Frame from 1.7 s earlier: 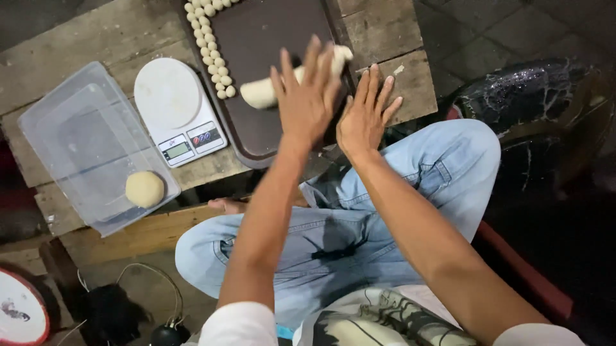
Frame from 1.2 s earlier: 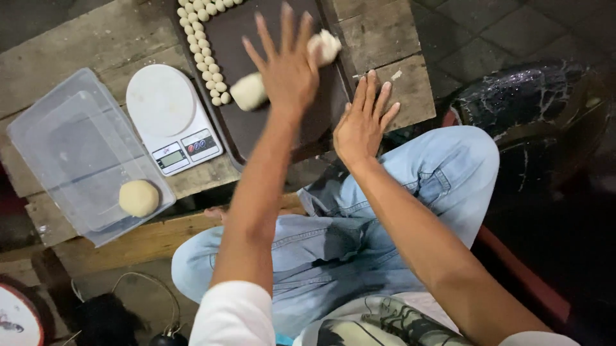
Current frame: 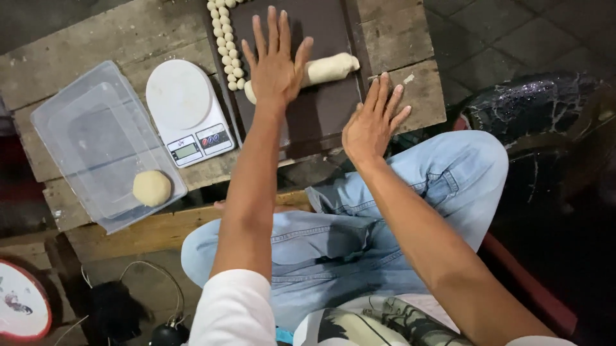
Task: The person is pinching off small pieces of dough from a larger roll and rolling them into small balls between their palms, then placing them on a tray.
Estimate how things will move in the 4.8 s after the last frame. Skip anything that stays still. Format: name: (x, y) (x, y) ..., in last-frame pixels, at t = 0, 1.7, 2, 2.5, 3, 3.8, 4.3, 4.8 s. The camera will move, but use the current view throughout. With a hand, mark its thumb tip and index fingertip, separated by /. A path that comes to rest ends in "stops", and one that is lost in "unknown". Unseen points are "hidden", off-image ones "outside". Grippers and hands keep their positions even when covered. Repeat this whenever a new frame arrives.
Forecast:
long dough roll: (300, 76) (308, 132) (299, 147) (291, 132) (281, 137) (285, 132) (280, 142) (280, 142)
small dough piece: hidden hidden hidden hidden (320, 94) (336, 70) (302, 96) (293, 100)
left hand: (308, 48)/(282, 18) outside (297, 189)/(294, 163) (325, 124)/(326, 97) (320, 121)/(318, 94) (309, 112)/(315, 106) (308, 106)/(291, 87) (297, 105)/(286, 89)
right hand: (358, 110)/(377, 82) (377, 120)/(371, 91) (360, 128)/(354, 101) (342, 112)/(341, 101) (321, 94)/(320, 83) (339, 72)/(339, 60) (310, 95)/(302, 92) (317, 100)/(308, 69)

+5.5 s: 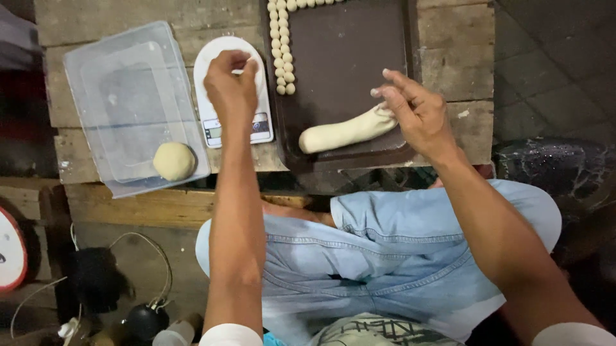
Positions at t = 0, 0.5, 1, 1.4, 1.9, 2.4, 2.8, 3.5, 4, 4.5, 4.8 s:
small dough piece: (238, 71) (246, 74) (334, 92) (356, 108) (359, 102) (369, 112) (362, 105) (357, 100) (362, 116) (365, 103) (364, 108)
left hand: (253, 66)/(250, 57) (248, 77)/(244, 76) (332, 96)/(329, 89) (349, 105)/(346, 97) (359, 109)/(355, 97) (372, 120)/(369, 99) (360, 108)/(353, 99) (356, 106)/(353, 98) (354, 110)/(360, 116) (360, 107)/(356, 100) (353, 105)/(352, 102)
right hand: (389, 96)/(386, 75) (370, 120)/(362, 98) (358, 124)/(364, 95) (368, 107)/(369, 98) (367, 103)/(367, 92) (377, 106)/(378, 103) (371, 108)/(371, 100) (362, 114)/(366, 96) (368, 118)/(369, 101) (373, 106)/(373, 98) (377, 109)/(374, 100)

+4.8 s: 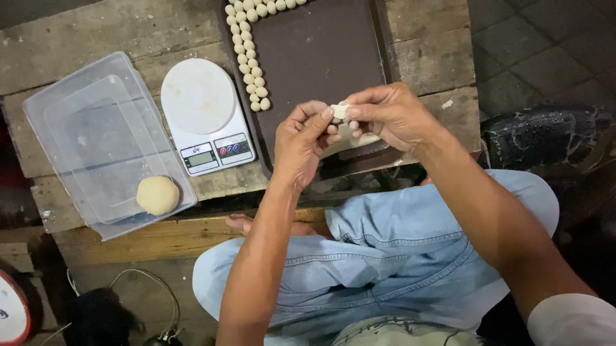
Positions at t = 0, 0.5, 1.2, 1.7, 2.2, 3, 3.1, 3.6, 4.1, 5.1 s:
small dough piece: (340, 111) (338, 100) (335, 113) (334, 103) (334, 107) hidden hidden hidden hidden (324, 86)
left hand: (327, 111)/(327, 107) (333, 109)/(332, 104) (325, 107)/(330, 107) (332, 109)/(326, 95) (323, 103)/(331, 107) (351, 141)/(370, 136) (352, 139)/(369, 133) (343, 120)/(371, 126) (305, 115)/(345, 78) (338, 88)/(332, 73)
right hand: (354, 111)/(349, 102) (343, 107)/(346, 96) (342, 111)/(343, 99) (341, 109)/(343, 95) (341, 111)/(343, 97) (335, 153)/(322, 90) (344, 135)/(338, 73) (335, 161)/(332, 103) (324, 199)/(304, 136) (414, 54)/(429, 28)

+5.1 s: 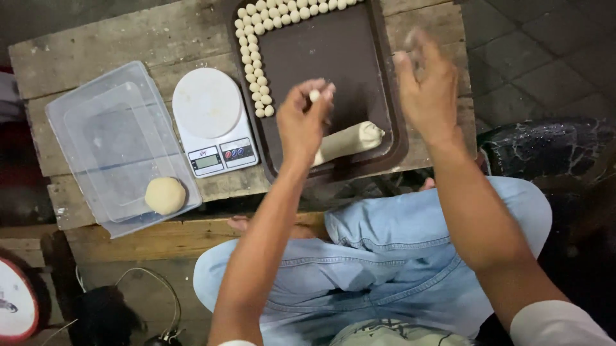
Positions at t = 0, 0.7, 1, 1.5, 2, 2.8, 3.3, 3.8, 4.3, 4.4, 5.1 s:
long dough roll: (337, 145) (337, 145) (337, 145) (340, 145) (324, 150) (323, 147) (311, 153) stops
small dough piece: (315, 95) (347, 10) (352, 8) (357, 12) stops
small dough piece: hidden hidden hidden hidden hidden (360, 105) (318, 111) (209, 108) (203, 110) (205, 106) (264, 137)
left hand: (329, 97)/(324, 83) (352, 14)/(352, 1) (355, 13)/outside (338, 145)/(328, 110) (366, 148)/(348, 118) (359, 145)/(355, 123) (321, 120)/(315, 101) (212, 105)/(209, 102) (193, 110)/(189, 103) (196, 109)/(186, 101) (244, 121)/(234, 107)
right hand: (400, 65)/(413, 40) (388, 101)/(392, 96) (390, 103)/(393, 95) (375, 128)/(378, 108) (367, 139)/(365, 125) (363, 109)/(363, 97) (339, 116)/(330, 97) (346, 104)/(344, 88) (348, 98)/(357, 101) (355, 91)/(364, 94) (330, 121)/(327, 113)

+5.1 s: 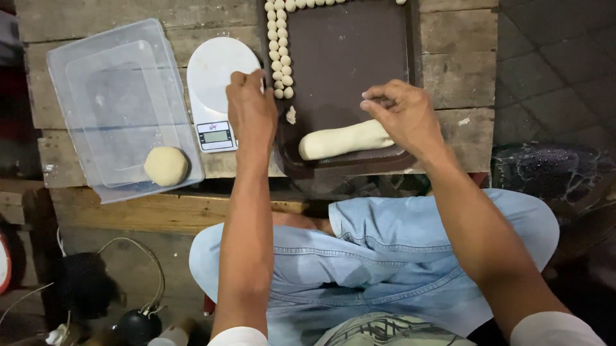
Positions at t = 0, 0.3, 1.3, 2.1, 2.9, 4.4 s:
small dough piece: (291, 115) (293, 109) (368, 104) (372, 106) (376, 101) hidden
left hand: (272, 95)/(266, 78) (295, 116)/(286, 113) (358, 100)/(359, 96) (361, 96)/(363, 101) (366, 99)/(367, 94) (367, 109)/(394, 79)
right hand: (366, 108)/(365, 100) (363, 113)/(362, 104) (370, 113)/(377, 96) (376, 108)/(379, 100) (383, 102)/(388, 90) (366, 118)/(398, 66)

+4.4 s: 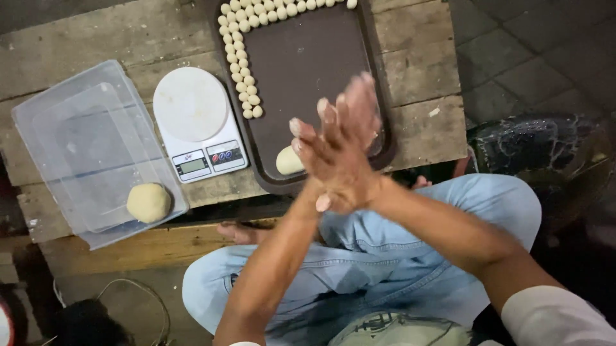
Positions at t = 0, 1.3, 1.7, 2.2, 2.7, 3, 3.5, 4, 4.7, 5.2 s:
long dough roll: (303, 155) (303, 155) (303, 155) (303, 155) (344, 143) (331, 146) stops
small dough piece: hidden (343, 102) (359, 13) (361, 18) hidden hidden hidden hidden hidden (356, 23)
small dough piece: hidden hidden hidden hidden hidden hidden (368, 112) (326, 99) (211, 106) (242, 100)
left hand: (331, 118)/(355, 81) (346, 106)/(348, 85) (361, 20)/(359, 1) (360, 24)/(354, 4) (364, 154)/(347, 127) (364, 145)/(358, 120) (355, 146)/(353, 119) (339, 118)/(314, 93) (202, 112)/(199, 105) (244, 107)/(237, 100)
right hand: (332, 126)/(350, 72) (495, 41)/outside (509, 24)/outside (476, 28)/outside (379, 143)/(374, 122) (374, 130)/(370, 118) (368, 109)/(368, 96) (359, 96)/(348, 65) (369, 85)/(350, 76) (335, 112)/(333, 96)

